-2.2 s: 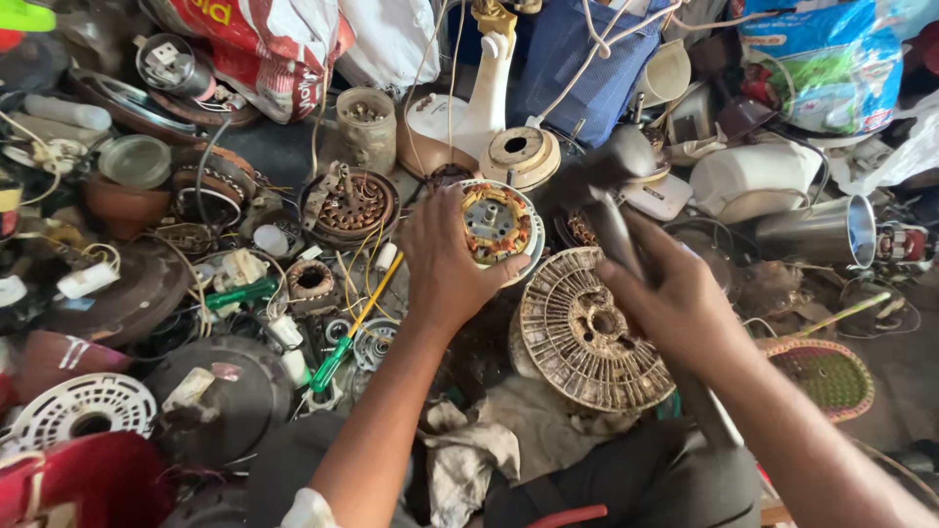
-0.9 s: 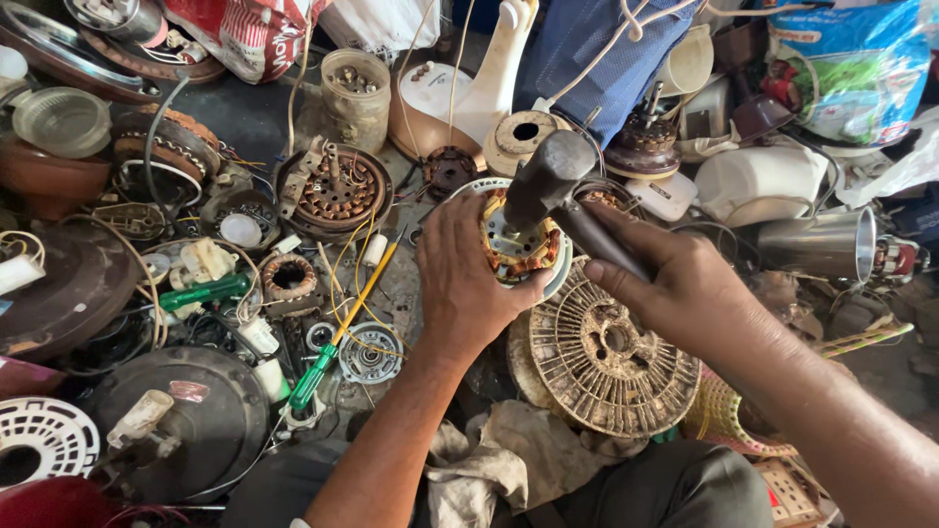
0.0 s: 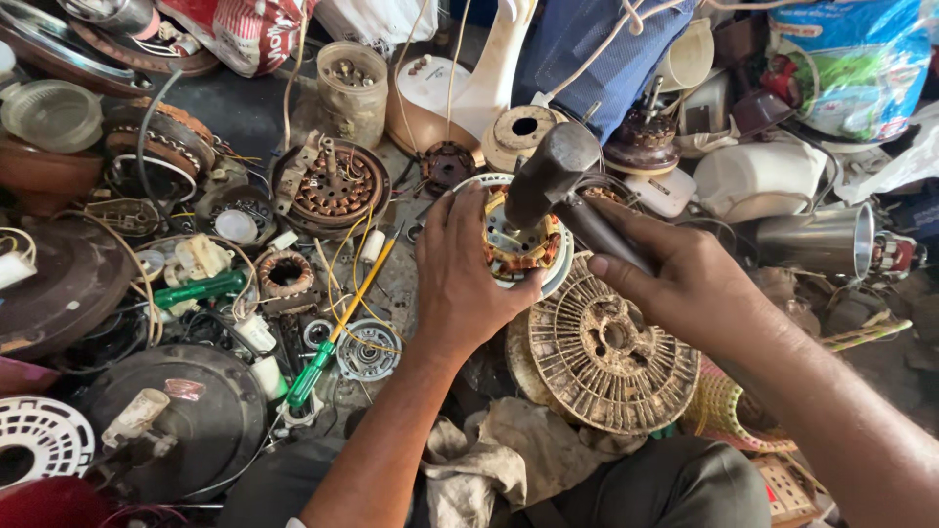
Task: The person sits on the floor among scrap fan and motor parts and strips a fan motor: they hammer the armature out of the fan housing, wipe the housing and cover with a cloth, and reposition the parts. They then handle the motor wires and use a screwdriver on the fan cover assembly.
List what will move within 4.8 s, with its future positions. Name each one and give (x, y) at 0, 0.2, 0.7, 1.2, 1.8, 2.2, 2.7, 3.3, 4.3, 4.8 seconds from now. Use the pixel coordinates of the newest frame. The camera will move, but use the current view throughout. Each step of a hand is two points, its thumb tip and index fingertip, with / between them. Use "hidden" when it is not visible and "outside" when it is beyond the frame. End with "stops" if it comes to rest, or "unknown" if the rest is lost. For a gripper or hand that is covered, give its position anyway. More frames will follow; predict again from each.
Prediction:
metal-handled sledge hammer: (581, 217) (598, 187) (595, 182) (582, 167) (551, 178) (622, 133) (557, 178) (547, 180) (552, 156) (561, 142)
copper-wound fan armature: (518, 230) (504, 218) (505, 216) (498, 205) (498, 198) (493, 195) (493, 202) (489, 201) (486, 192) (486, 189)
left hand: (534, 278)/(478, 190) (533, 259)/(473, 177) (510, 264)/(462, 159) (526, 255)/(460, 156) (519, 247)/(452, 157) (508, 240)/(450, 145) (504, 246)/(452, 156) (479, 240)/(444, 151) (479, 219)/(446, 155) (469, 212)/(452, 164)
right hand: (586, 270)/(596, 200) (602, 244)/(619, 178) (603, 240)/(614, 172) (591, 230)/(613, 163) (570, 236)/(586, 164) (621, 203)/(652, 123) (575, 234)/(588, 165) (563, 246)/(575, 179) (559, 225)/(573, 157) (569, 205)/(590, 145)

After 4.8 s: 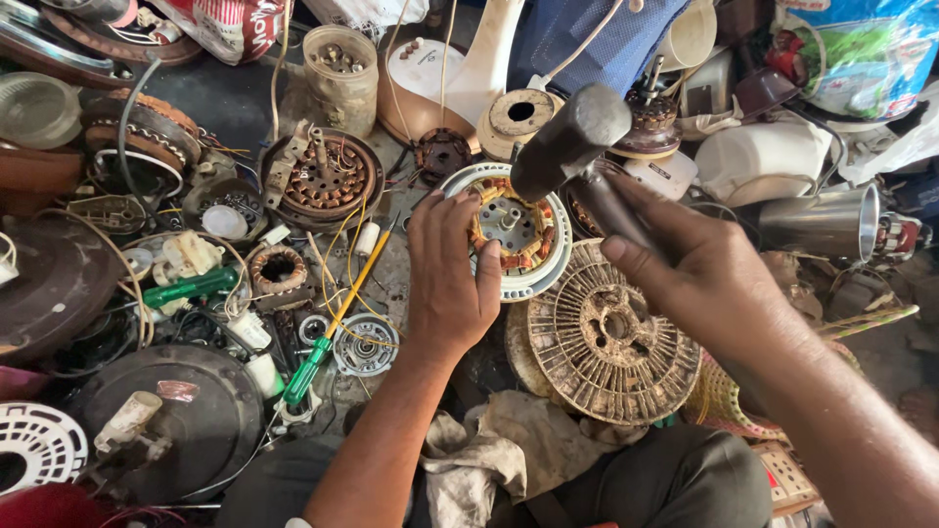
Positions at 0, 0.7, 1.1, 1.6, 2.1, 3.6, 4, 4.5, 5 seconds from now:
metal-handled sledge hammer: (603, 201) (575, 205) (573, 210) (648, 208) (658, 329) (647, 323) stops
copper-wound fan armature: (509, 224) (508, 218) (507, 216) (505, 206) (503, 203) (504, 200) (495, 195) stops
left hand: (492, 247)/(474, 201) (531, 260)/(464, 181) (525, 260)/(467, 181) (535, 260)/(473, 200) (531, 258)/(472, 208) (525, 294)/(435, 166) (522, 292)/(430, 162) stops
right hand: (602, 248)/(620, 179) (580, 253)/(590, 182) (583, 262)/(596, 193) (644, 250)/(672, 179) (649, 341)/(668, 305) (498, 214)/(552, 177) (498, 232)/(481, 145) (471, 238)/(507, 157) (521, 259)/(454, 177)

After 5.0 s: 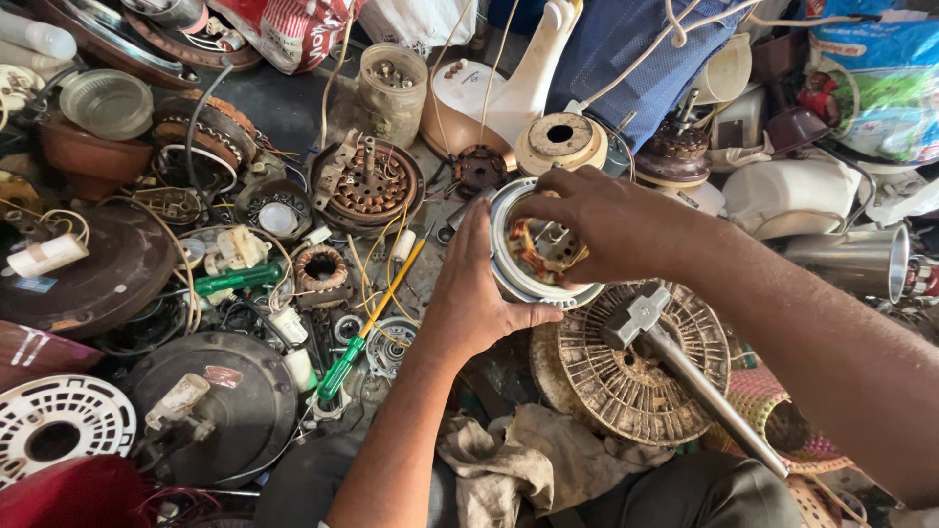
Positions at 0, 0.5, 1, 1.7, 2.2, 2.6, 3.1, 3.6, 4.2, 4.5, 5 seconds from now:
dirty beige cloth: (525, 458) (525, 458) (525, 458) (525, 458) (499, 419) (471, 358) stops
red-handled pliers: hidden hidden outside outside outside (508, 502) (494, 492) (492, 467) (503, 481) (506, 466) (503, 473)
left hand: (564, 324)/(492, 191) (561, 323)/(485, 193) (560, 319)/(494, 198) outside (499, 497)/(509, 461) (456, 463)/(465, 427) (492, 481)/(479, 473) outside outside outside outside
right hand: (566, 293)/(507, 211) (548, 196)/(627, 202) (523, 273)/(571, 208) outside/(519, 517) outside/(576, 476) (502, 526)/(515, 464) outside outside/(669, 513) outside/(706, 510) (721, 515)/(702, 494) outside

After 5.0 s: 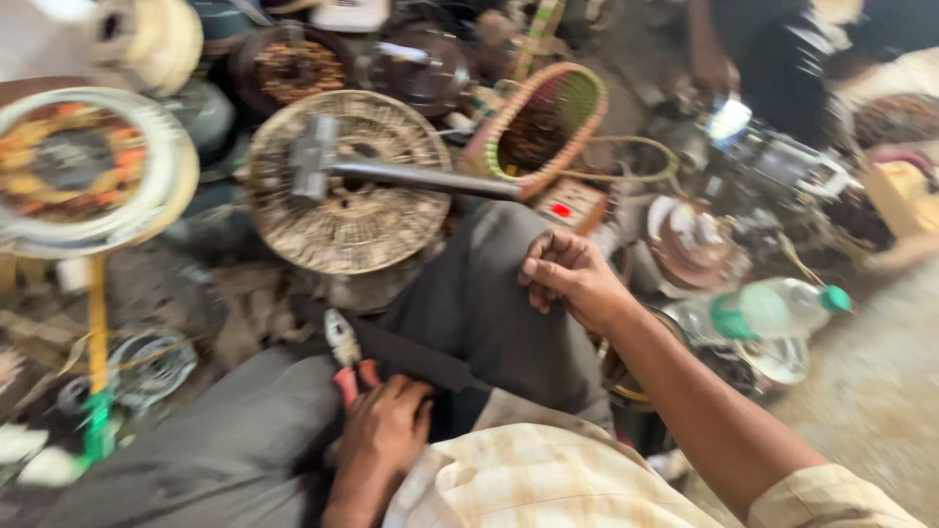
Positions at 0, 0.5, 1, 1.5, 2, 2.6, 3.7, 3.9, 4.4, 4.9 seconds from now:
round white fan cover: hidden hidden hidden hidden (733, 110) (324, 297) (312, 302) (297, 298) (284, 277) (279, 282)
dirty beige cloth: (235, 301) (235, 301) (235, 301) (235, 301) (309, 334) (408, 407) (272, 284) (259, 248) (336, 318) (273, 286)
red-handled pliers: (352, 367) (353, 371) (370, 358) (361, 413) stops
left hand: (428, 402)/(425, 390) (417, 419)/(416, 401) (395, 400)/(395, 386) (278, 317)/(223, 310) (277, 332)/(291, 356) (240, 374)/(261, 312) (283, 321)/(253, 295) (263, 319)/(244, 298) (236, 328)/(215, 305) (254, 328)/(217, 297)
right hand: (532, 264)/(534, 266) outside (778, 349)/(806, 361) unknown

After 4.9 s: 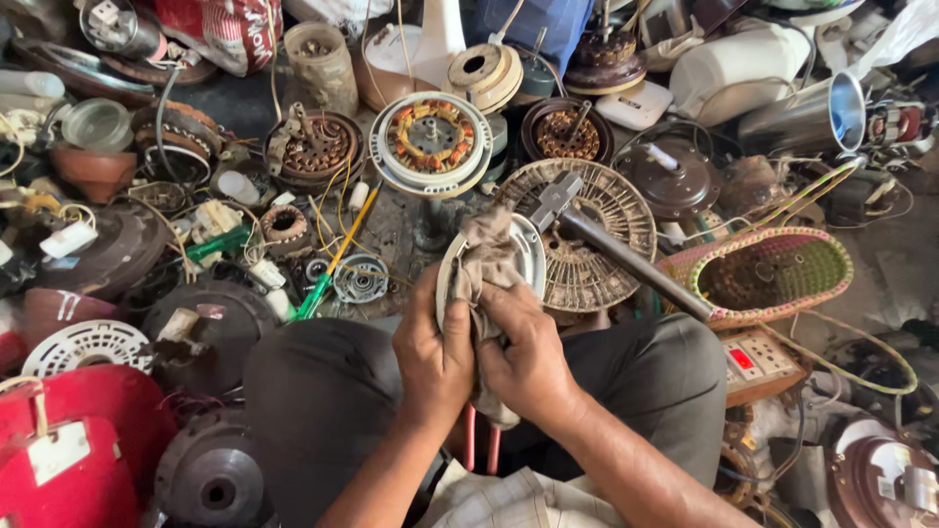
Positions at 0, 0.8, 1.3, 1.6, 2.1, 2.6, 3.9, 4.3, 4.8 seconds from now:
round white fan cover: (491, 279) (471, 265) (495, 259) (508, 249) (510, 246) (522, 176) (518, 218) (512, 216) (509, 251)
dirty beige cloth: (489, 279) (562, 250) (531, 376) (598, 343) (501, 319) (648, 322) (684, 296) (627, 376) (675, 375)
left hand: (459, 299)/(447, 264) (426, 269)/(417, 249) (450, 276)/(432, 252) (463, 263)/(445, 238) (449, 263)/(434, 242) (384, 272)/(361, 225) (474, 244)/(458, 202) (471, 260)/(465, 223) (468, 264)/(474, 236)
right hand: (488, 330)/(470, 280) (537, 312)/(550, 252) (578, 289)/(559, 294) (600, 285)/(619, 264) (523, 326)/(510, 293) (710, 275)/(757, 256) (607, 247)/(628, 200) (643, 284)/(616, 275) (738, 304)/(701, 290)

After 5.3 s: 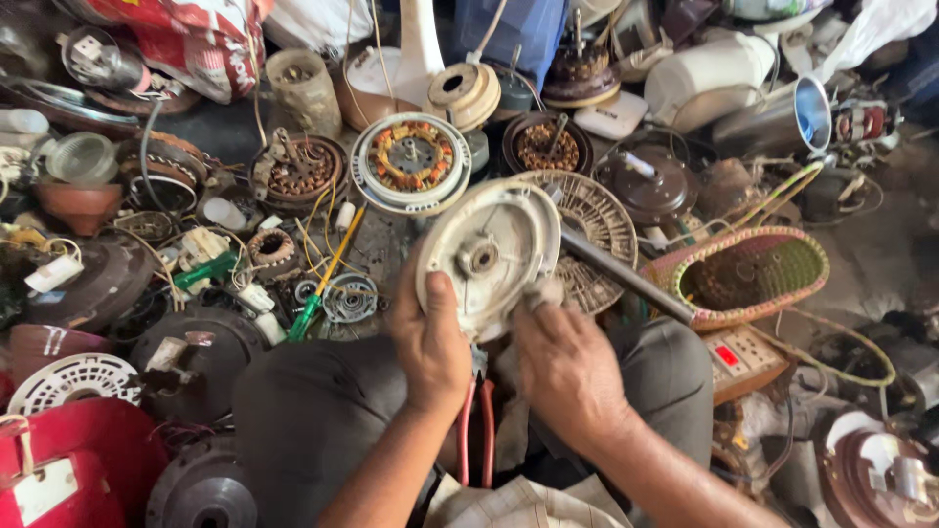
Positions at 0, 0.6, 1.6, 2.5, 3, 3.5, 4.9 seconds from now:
round white fan cover: (489, 260) (501, 275) (513, 395) (503, 413) stops
dirty beige cloth: (531, 330) (450, 329) (447, 368) stops
left hand: (433, 272)/(437, 232) (445, 290)/(465, 279) (496, 418)/(474, 360) (409, 319)/(412, 316) (404, 297)/(397, 299) (350, 207)/(333, 193) (413, 165)/(415, 119)
right hand: (522, 342)/(519, 304) (494, 311)/(486, 294) (584, 427)/(578, 399) (617, 374)/(605, 350) (595, 389)/(586, 363) (587, 380)/(581, 356) (589, 379)/(583, 360)

